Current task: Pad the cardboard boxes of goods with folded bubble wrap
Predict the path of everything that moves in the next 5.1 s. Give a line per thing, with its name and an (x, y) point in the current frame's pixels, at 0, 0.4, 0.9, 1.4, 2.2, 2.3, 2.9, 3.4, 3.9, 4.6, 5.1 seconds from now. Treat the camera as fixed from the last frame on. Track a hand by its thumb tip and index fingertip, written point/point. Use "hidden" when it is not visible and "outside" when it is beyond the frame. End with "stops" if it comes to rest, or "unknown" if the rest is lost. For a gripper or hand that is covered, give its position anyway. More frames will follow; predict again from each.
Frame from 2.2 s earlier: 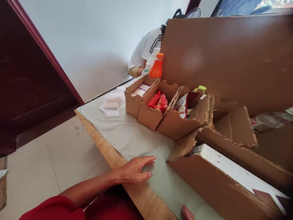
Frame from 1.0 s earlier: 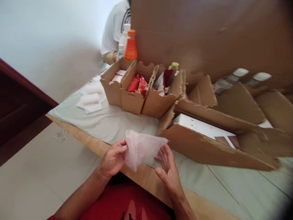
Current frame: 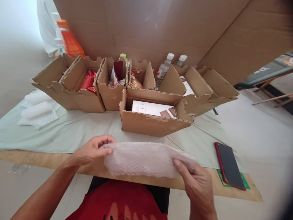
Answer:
short bubble wrap strip: (144, 159) (139, 148) (143, 150) (140, 150) (103, 142) (103, 141) (107, 136) (104, 134) (105, 135) (96, 137) (56, 177)
left hand: (114, 149)/(116, 147) (114, 142)/(118, 136) (128, 140)/(127, 139) (118, 140)/(124, 133) (90, 157)/(87, 144) (91, 158)/(92, 149) (93, 162)/(93, 145) (96, 151)/(97, 139) (95, 152)/(95, 156) (65, 153)/(81, 149) (29, 169)/(45, 154)
right hand: (174, 158)/(172, 160) (167, 152)/(170, 144) (166, 156)/(166, 148) (163, 148)/(162, 147) (110, 135)/(98, 126) (120, 148)/(108, 137) (111, 154)/(108, 147) (110, 163)/(101, 156) (116, 160)/(105, 157) (92, 156)/(88, 156) (53, 124)/(50, 124)

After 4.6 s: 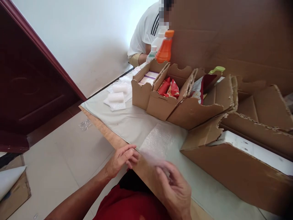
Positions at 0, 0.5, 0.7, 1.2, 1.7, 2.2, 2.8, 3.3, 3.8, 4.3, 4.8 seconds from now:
short bubble wrap strip: (156, 147) (114, 159) (91, 154) (96, 88) (121, 92) (119, 98) stops
long bubble wrap strip: (116, 97) (116, 97) (116, 97) (143, 129) (153, 147) (169, 175) outside outside (190, 205) (201, 199) (201, 199)
cardboard box holding a white carton: (240, 162) (240, 162) (240, 162) (240, 162) (240, 162) (240, 162) (240, 162) (240, 162) (240, 162) (240, 162) (238, 155)
left hand: (134, 148)/(139, 149) (108, 144)/(114, 135) (85, 136)/(89, 131) (89, 81)/(90, 70) (117, 86)/(120, 82) (164, 174)/(165, 176) outside outside/(179, 211) (172, 175)/(166, 168) (188, 159)/(187, 141) (197, 152)/(198, 145)
right hand: (156, 168)/(153, 165) (128, 116)/(125, 114) (122, 105)/(119, 105) (152, 137)/(153, 137) unknown

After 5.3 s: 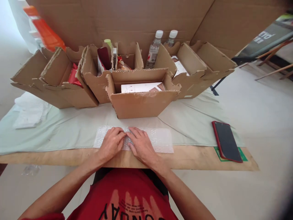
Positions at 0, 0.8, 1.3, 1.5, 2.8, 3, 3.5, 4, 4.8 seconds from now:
long bubble wrap strip: (135, 139) (139, 139) (110, 142) (106, 139) (105, 131) (106, 131) (107, 135) (108, 140) (128, 153)
left hand: (121, 138)/(128, 136) (100, 138)/(100, 139) (101, 109)/(105, 100) (92, 126)/(99, 114) (94, 147)/(96, 138) (96, 144)/(97, 136) (97, 143)/(98, 134) (99, 142)/(99, 134) (121, 157)/(126, 154)
right hand: (133, 141)/(128, 133) (166, 141)/(168, 141) (118, 172)/(118, 150) (116, 173)/(113, 165) (110, 146)/(106, 142) (112, 148)/(106, 144) (112, 148)/(107, 142) (113, 150)/(109, 142) (127, 158)/(121, 143)

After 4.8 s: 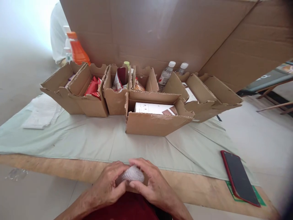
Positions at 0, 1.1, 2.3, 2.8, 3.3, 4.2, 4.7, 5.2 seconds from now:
long bubble wrap strip: (133, 175) (135, 105) (145, 135) (140, 136) (143, 140) hidden hidden hidden
cardboard box holding a white carton: (157, 115) (155, 114) (179, 140) (177, 136) (152, 126) (160, 111) (160, 91) (160, 91)
left hand: (127, 179)/(132, 175) (132, 137)/(127, 117) (142, 159)/(138, 137) (145, 164)/(138, 135) (149, 177)/(142, 150) (179, 162)/(171, 134) (170, 139)/(164, 120) (130, 165)/(136, 158)
right hand: (133, 181)/(129, 162) (133, 103)/(134, 104) (190, 154)/(193, 147) (199, 153)/(198, 144) (183, 125)/(186, 113) (183, 125)/(172, 123) (179, 125)/(171, 124) (148, 101)/(147, 89)

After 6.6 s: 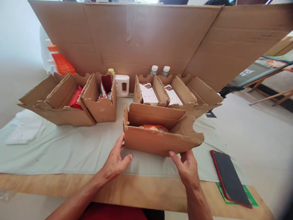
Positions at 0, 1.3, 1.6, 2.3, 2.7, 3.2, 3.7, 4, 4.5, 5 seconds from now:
short bubble wrap strip: (25, 128) (25, 128) (25, 128) (22, 137) (79, 171) (95, 170) (132, 162) (131, 162) (138, 163) (131, 169)
cardboard box holding an orange snack packet: (158, 131) (163, 126) stops
left hand: (130, 154)/(126, 134) (114, 177)/(122, 160) (37, 139)/(41, 131) (9, 145)/(11, 147) (68, 192)/(81, 178) (89, 176)/(95, 169) (102, 158)/(103, 147) (111, 161)/(116, 155) (115, 157)/(116, 156) (100, 162)/(99, 165)

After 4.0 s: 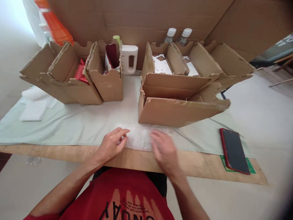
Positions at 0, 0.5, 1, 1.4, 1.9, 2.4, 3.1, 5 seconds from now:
short bubble wrap strip: (142, 137) (148, 139) (141, 144) (127, 140) (123, 135) (123, 132) (123, 131) hidden
left hand: (123, 136)/(127, 132) (125, 133)/(126, 132) (112, 137)/(111, 139) (115, 118)/(118, 108) (115, 153)/(121, 150) (115, 147)/(115, 132) (113, 139)/(117, 133) (147, 109)/(157, 103)
right hand: (153, 141)/(147, 135) (178, 141)/(175, 134) (162, 145)/(163, 141) (135, 162)/(135, 147) (141, 158)/(137, 148) (130, 153)/(121, 145) (128, 145)/(123, 141) unknown

